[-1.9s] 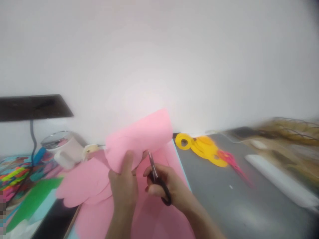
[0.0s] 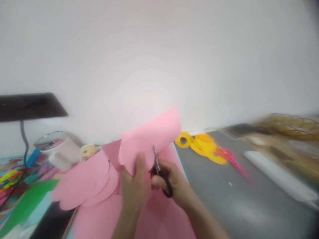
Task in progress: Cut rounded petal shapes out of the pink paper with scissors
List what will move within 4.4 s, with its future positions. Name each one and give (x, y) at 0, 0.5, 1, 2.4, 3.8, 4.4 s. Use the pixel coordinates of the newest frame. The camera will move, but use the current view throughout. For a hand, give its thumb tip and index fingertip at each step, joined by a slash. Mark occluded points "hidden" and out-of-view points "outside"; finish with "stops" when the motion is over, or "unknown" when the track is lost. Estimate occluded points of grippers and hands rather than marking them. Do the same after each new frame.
left hand: (142, 154)/(145, 162) (143, 153)/(140, 159) (145, 154)/(144, 160) (145, 155)/(145, 166) (146, 157)/(145, 169) (146, 157)/(145, 170)

